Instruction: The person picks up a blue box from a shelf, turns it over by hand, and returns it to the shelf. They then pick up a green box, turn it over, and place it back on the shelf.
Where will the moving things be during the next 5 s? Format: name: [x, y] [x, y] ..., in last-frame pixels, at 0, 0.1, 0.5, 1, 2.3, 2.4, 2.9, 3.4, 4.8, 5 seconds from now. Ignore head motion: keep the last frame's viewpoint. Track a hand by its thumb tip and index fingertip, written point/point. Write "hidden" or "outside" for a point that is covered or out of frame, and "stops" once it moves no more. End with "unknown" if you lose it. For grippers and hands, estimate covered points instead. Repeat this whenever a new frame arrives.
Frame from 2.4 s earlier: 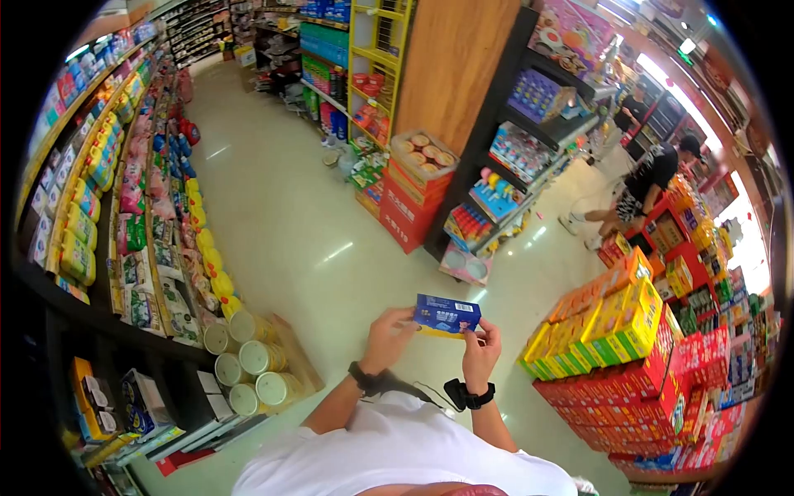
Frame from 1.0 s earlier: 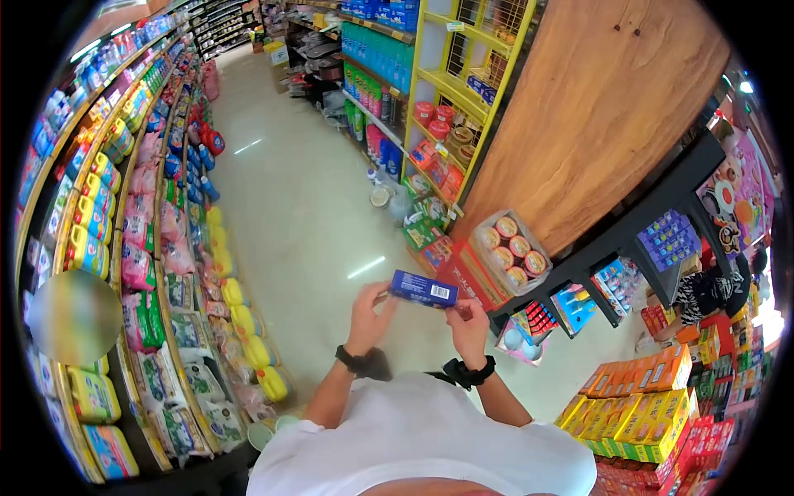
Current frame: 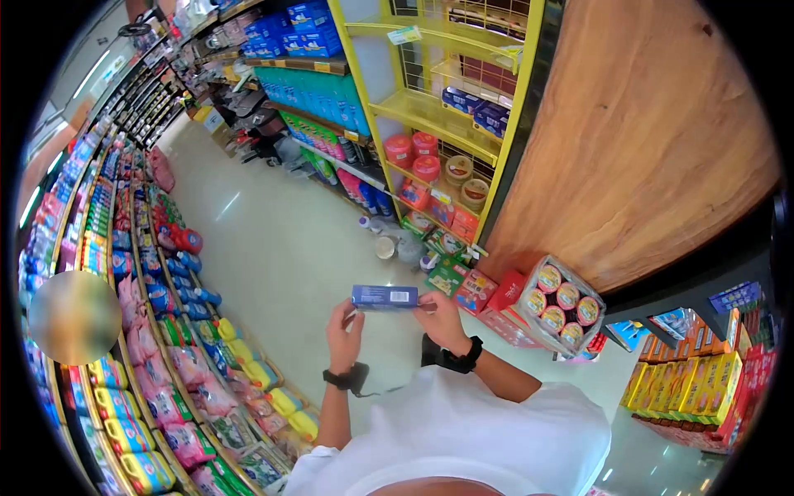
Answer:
blue and yellow box: [385, 298] [382, 280] [396, 199] [425, 118] [457, 109] [454, 106] [457, 104] [457, 104] hidden hidden
left hand: [360, 315]/[353, 300] [356, 293]/[351, 280] [366, 203]/[364, 191] [396, 113]/[398, 107] [442, 107]/[444, 99] [442, 106]/[441, 99] [455, 125]/[458, 113] [528, 322]/[546, 308] outside outside
right hand: [415, 310]/[420, 302] [411, 296]/[417, 287] [418, 227]/[425, 215] [438, 145]/[449, 136] [479, 125]/[496, 131] [480, 117]/[499, 127] [461, 127]/[464, 128] [528, 329]/[526, 325] outside outside

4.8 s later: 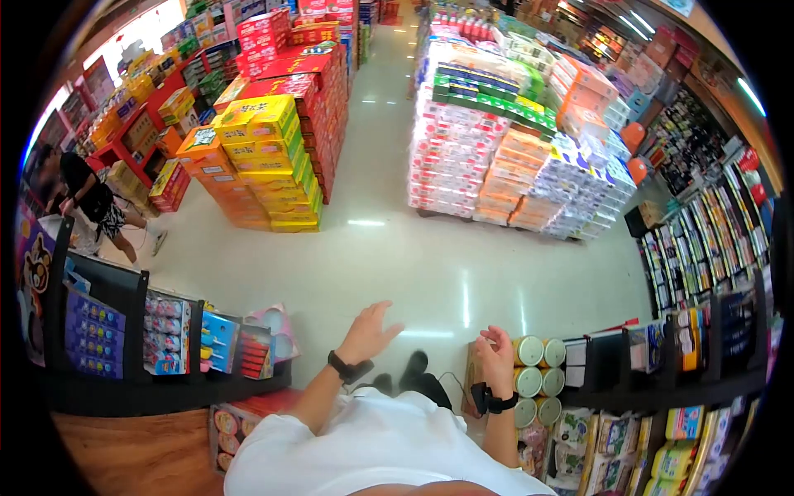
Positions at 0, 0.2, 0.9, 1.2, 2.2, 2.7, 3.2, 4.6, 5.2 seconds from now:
blue and yellow box: [463, 91] [463, 91] [463, 91] [463, 91] [463, 91] [463, 91] [471, 93] [414, 157] [381, 295]
left hand: [399, 326]/[388, 303] [404, 290]/[392, 271] [444, 174]/[435, 162] [449, 152]/[442, 142] [459, 92]/[453, 80] [463, 95]/[455, 83] [475, 93]/[467, 83] [432, 164]/[425, 163] [416, 303]/[412, 316]
right hand: [479, 339]/[488, 327] [476, 298]/[484, 286] [483, 192]/[486, 186] [486, 168]/[490, 164] [477, 102]/[481, 97] [476, 92]/[476, 86] [485, 98]/[484, 95] [435, 150]/[422, 141] [394, 268]/[370, 264]

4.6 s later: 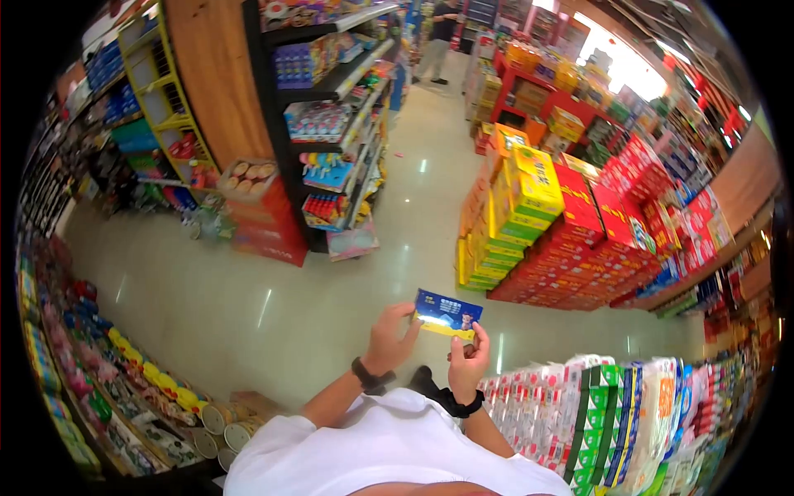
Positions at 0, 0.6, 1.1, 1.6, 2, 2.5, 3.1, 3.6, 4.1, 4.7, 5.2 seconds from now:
blue and yellow box: [447, 315] [286, 254] [220, 226] [180, 222] [158, 207] [146, 198] [146, 165] [157, 141] [172, 115] [187, 108] [190, 107]
left hand: [417, 321]/[411, 307] [264, 270]/[254, 263] [203, 242]/[195, 236] [165, 237]/[158, 227] [144, 218]/[139, 212] [135, 207]/[131, 203] [136, 171]/[135, 170] [149, 144]/[148, 146] [164, 118]/[164, 117] [177, 115]/[181, 109] [182, 115]/[186, 107]
right hand: [454, 339]/[471, 325] [304, 266]/[311, 246] [240, 225]/[240, 217] [197, 218]/[199, 216] [175, 203]/[175, 201] [159, 193]/[160, 191] [155, 165]/[157, 160] [162, 142]/[165, 138] [169, 122]/[176, 115] [179, 115]/[192, 110] [181, 112]/[194, 111]

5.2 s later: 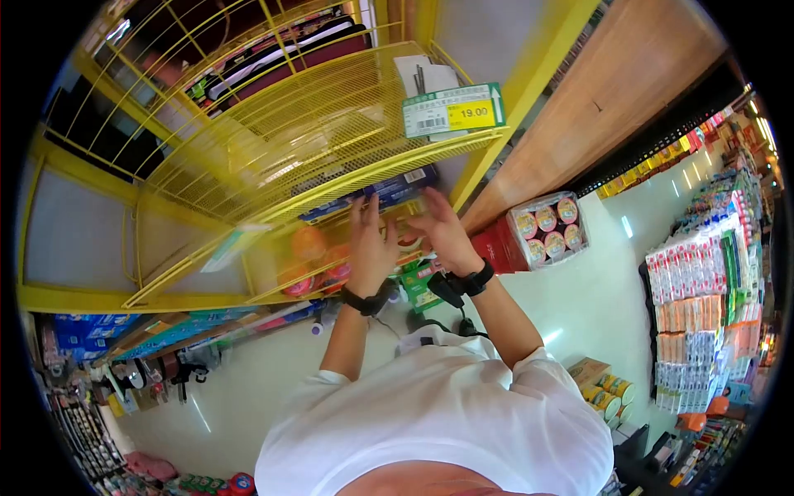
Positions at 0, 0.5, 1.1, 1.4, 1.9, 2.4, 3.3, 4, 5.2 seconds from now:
left hand: [392, 220]/[375, 195] [453, 263]/[449, 252] [619, 304]/[619, 299] [654, 322]/[658, 315] [681, 287]/[684, 283] [692, 267]/[693, 264] [716, 264]/[717, 260] [726, 250]/[727, 247] [737, 240]/[738, 234]
right hand: [412, 217]/[423, 191] [481, 284]/[469, 263] [630, 325]/[629, 308] [661, 330]/[660, 316] [688, 307]/[687, 302] [704, 294]/[702, 292] [719, 280]/[717, 278] [731, 273]/[729, 273] [738, 250]/[737, 252]

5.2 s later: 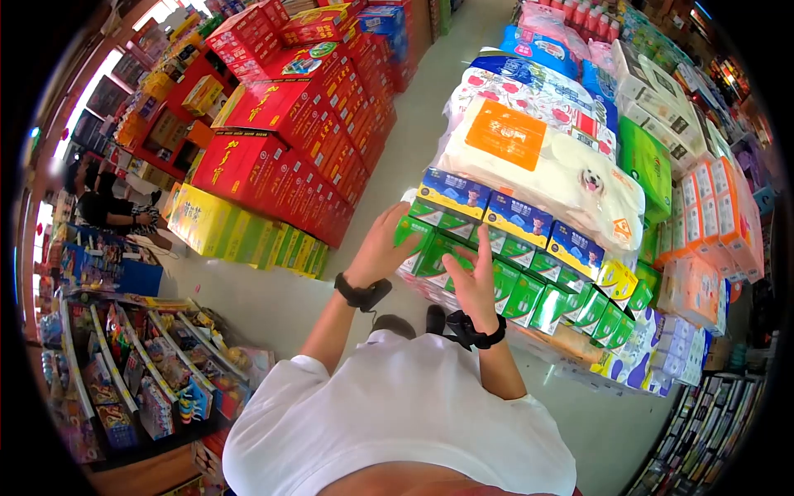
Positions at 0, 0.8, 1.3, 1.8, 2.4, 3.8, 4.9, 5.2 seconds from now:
blue and yellow box: [453, 193] [440, 195] [388, 216] [275, 306] [237, 446] outside outside outside
left hand: [416, 237]/[410, 206] [421, 232]/[409, 196] [372, 255]/[346, 222] [279, 341]/[253, 332] [257, 464]/[243, 466] outside outside outside
right hand: [446, 258]/[481, 227] [453, 248]/[471, 222] [433, 255]/[442, 230] [321, 309]/[314, 287] [258, 438]/[252, 435] outside outside outside

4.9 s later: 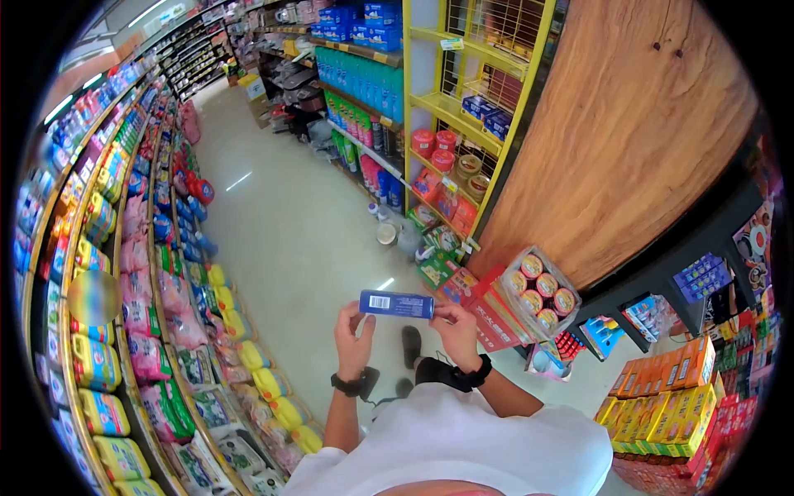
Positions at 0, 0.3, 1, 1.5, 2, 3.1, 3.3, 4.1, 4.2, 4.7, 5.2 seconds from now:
blue and yellow box: [397, 305] [387, 244] [431, 143] [453, 109] [465, 98] [476, 105] [476, 105] hidden hidden hidden hidden
left hand: [371, 318]/[364, 307] [362, 259]/[355, 246] [411, 151]/[408, 136] [438, 112]/[434, 104] [450, 102]/[451, 93] [455, 105]/[458, 101] [472, 139]/[475, 138] [512, 319]/[511, 326] [521, 338]/[518, 345] [588, 430]/[589, 437] [598, 474]/[600, 478]
right hand: [432, 321]/[431, 312] [417, 259]/[417, 253] [444, 167]/[447, 165] [464, 124]/[467, 127] [468, 107]/[474, 114] [470, 122]/[477, 127] [484, 164]/[493, 167] [483, 384]/[487, 386] [485, 403]/[488, 404] [529, 490]/[529, 493] outside

